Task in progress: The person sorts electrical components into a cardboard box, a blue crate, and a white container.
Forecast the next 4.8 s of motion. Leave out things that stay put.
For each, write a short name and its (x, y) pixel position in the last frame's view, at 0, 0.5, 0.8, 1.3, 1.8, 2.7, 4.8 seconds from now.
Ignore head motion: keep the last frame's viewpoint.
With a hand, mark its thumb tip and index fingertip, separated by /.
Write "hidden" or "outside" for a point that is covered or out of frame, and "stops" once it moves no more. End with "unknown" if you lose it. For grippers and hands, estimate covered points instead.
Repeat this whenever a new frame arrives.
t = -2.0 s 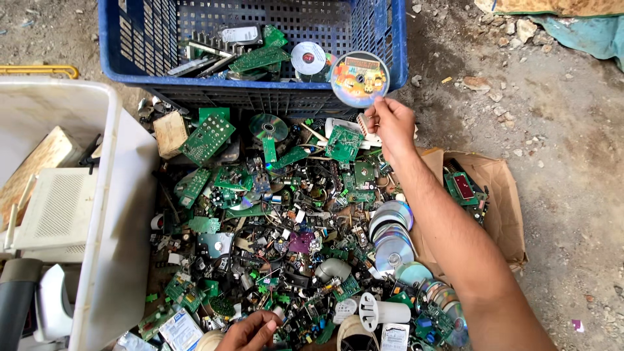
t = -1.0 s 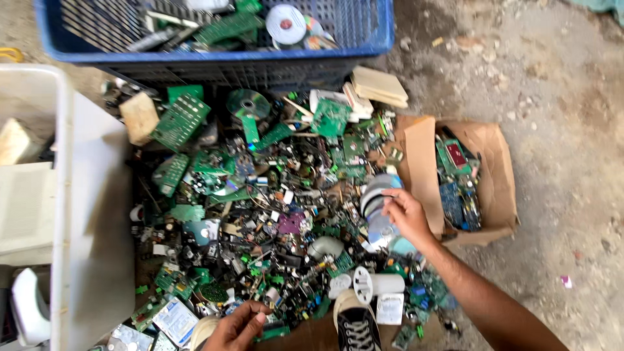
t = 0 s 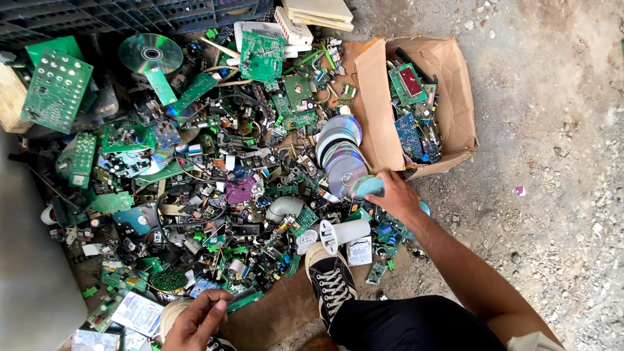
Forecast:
blue CD with tower picture: (368, 187) (367, 188) (366, 189) (368, 192) (330, 201) (254, 283) outside
left hand: (223, 302)/(233, 299) (226, 302)/(236, 300) (228, 302)/(238, 299) (229, 301)/(239, 299) (240, 306)/(241, 285) (240, 306)/(234, 334) unknown
right hand: (366, 197)/(378, 180) (366, 199)/(381, 191) (366, 201)/(372, 188) (370, 200)/(374, 192) (341, 187)/(340, 169) (293, 280)/(297, 287) outside

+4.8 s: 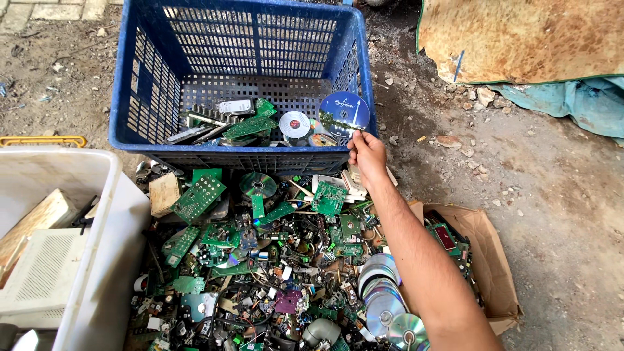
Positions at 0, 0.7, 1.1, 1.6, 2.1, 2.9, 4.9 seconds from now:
blue CD with tower picture: (344, 114) (304, 130) stops
gray pipe elbow: (322, 331) (322, 331) (322, 331) (324, 332) (328, 343) (339, 346) (339, 346)
small dark circuit piece: hidden hidden hidden hidden hidden (331, 316) (466, 278)
right hand: (356, 133)/(351, 137) (351, 227)/(346, 215) (345, 348)/(339, 344) (327, 343)/(327, 320) (334, 345)/(335, 337) (333, 319)/(332, 314) (468, 283)/(472, 276)

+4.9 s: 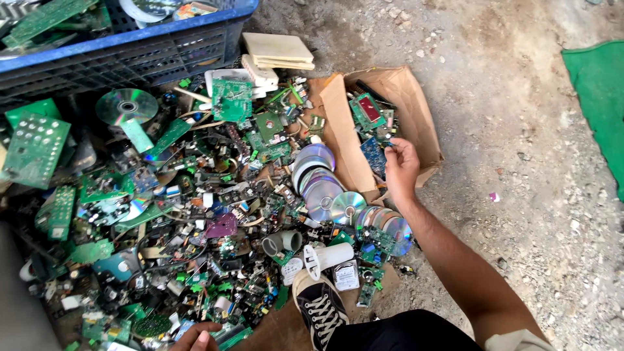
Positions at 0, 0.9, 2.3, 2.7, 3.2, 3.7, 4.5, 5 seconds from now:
purple circuit board: (221, 226) (224, 227) (222, 313) (231, 268) (387, 148) (412, 161) stops
right hand: (389, 148)/(391, 140) (236, 241)/(232, 223) (231, 317)/(222, 308) (246, 272)/(242, 265) (387, 163)/(388, 156) (379, 182)/(382, 173) (215, 229)/(211, 222) (160, 206)/(163, 205)

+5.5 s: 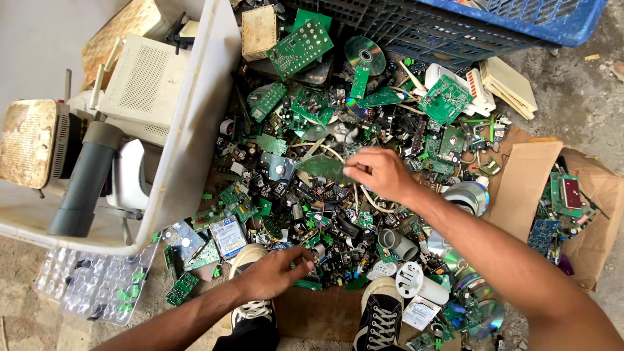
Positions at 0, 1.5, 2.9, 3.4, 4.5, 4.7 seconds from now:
long green circuit board: (325, 170) (326, 222) outside outside stops
black network switch: (314, 74) (314, 74) (314, 74) (314, 74) (306, 64) (308, 66)
left hand: (313, 264)/(312, 266) (294, 224)/(279, 247) (293, 208)/(303, 219) (301, 234)/(299, 248) (295, 249)/(294, 256) (297, 251)/(296, 257)
right hand: (347, 173)/(347, 169) (377, 216)/(366, 210) outside (368, 165)/(360, 161) (315, 66)/(322, 77) (312, 64)/(316, 74)

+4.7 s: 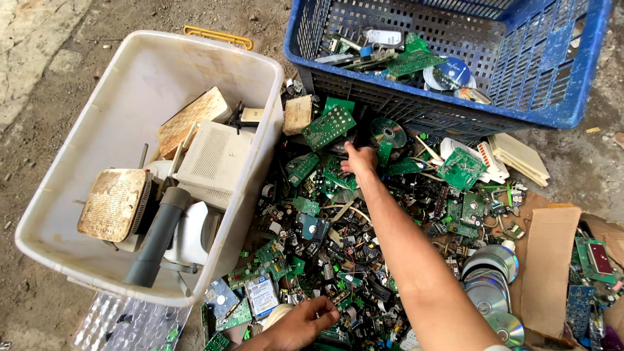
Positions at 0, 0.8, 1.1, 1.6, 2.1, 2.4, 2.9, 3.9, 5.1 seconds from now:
black network switch: (340, 143) (406, 236) (389, 273) (393, 278) (380, 265) (365, 245) (242, 160) (185, 114) (185, 114)
left hand: (338, 312)/(336, 318) (339, 295)/(334, 262) (342, 289)/(342, 274) (337, 292)/(337, 260) (319, 278)/(320, 248) (276, 257)/(296, 233) (341, 287)/(346, 290) (337, 306)/(340, 309) (335, 320)/(336, 326)
right hand: (345, 142)/(348, 149) (472, 256)/(470, 258) (460, 298)/(460, 292) (438, 305)/(440, 284) (435, 302)/(427, 272) (423, 276)/(410, 261) (270, 187)/(269, 186) (354, 256)/(346, 250) (368, 201)/(357, 192)

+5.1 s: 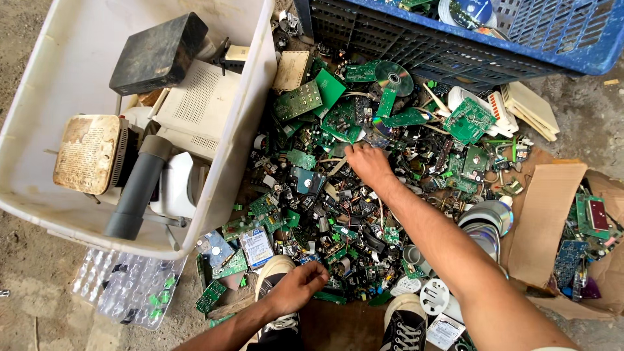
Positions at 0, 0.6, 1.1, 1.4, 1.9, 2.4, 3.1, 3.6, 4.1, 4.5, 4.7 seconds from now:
white and blue CD: (341, 148) (345, 153) (358, 236) (360, 241) (384, 200) (577, 36) hidden hidden hidden hidden hidden
shiny silver-green CD: (497, 283) (497, 283) (497, 283) (497, 283) (497, 283) (497, 283) (497, 283) (497, 283) (489, 276) (491, 270) (487, 255)
left hand: (325, 277)/(327, 282) (326, 275)/(327, 281) (334, 247)/(343, 244) (335, 244)/(343, 253) (335, 237)/(342, 248) (329, 240)/(335, 253) (330, 249)/(334, 258) (330, 292)/(333, 292) (325, 292)/(325, 293) (327, 294)/(329, 294) (340, 290)/(342, 287)
right hand: (364, 159)/(352, 150) (371, 159)/(368, 163) (389, 241)/(392, 247) (398, 241)/(393, 245) (419, 211)/(414, 222) (576, 75)/(564, 74) (508, 190)/(505, 178) (432, 277)/(431, 272) (485, 282)/(500, 265) (493, 273)/(495, 269) (495, 255)/(500, 261)

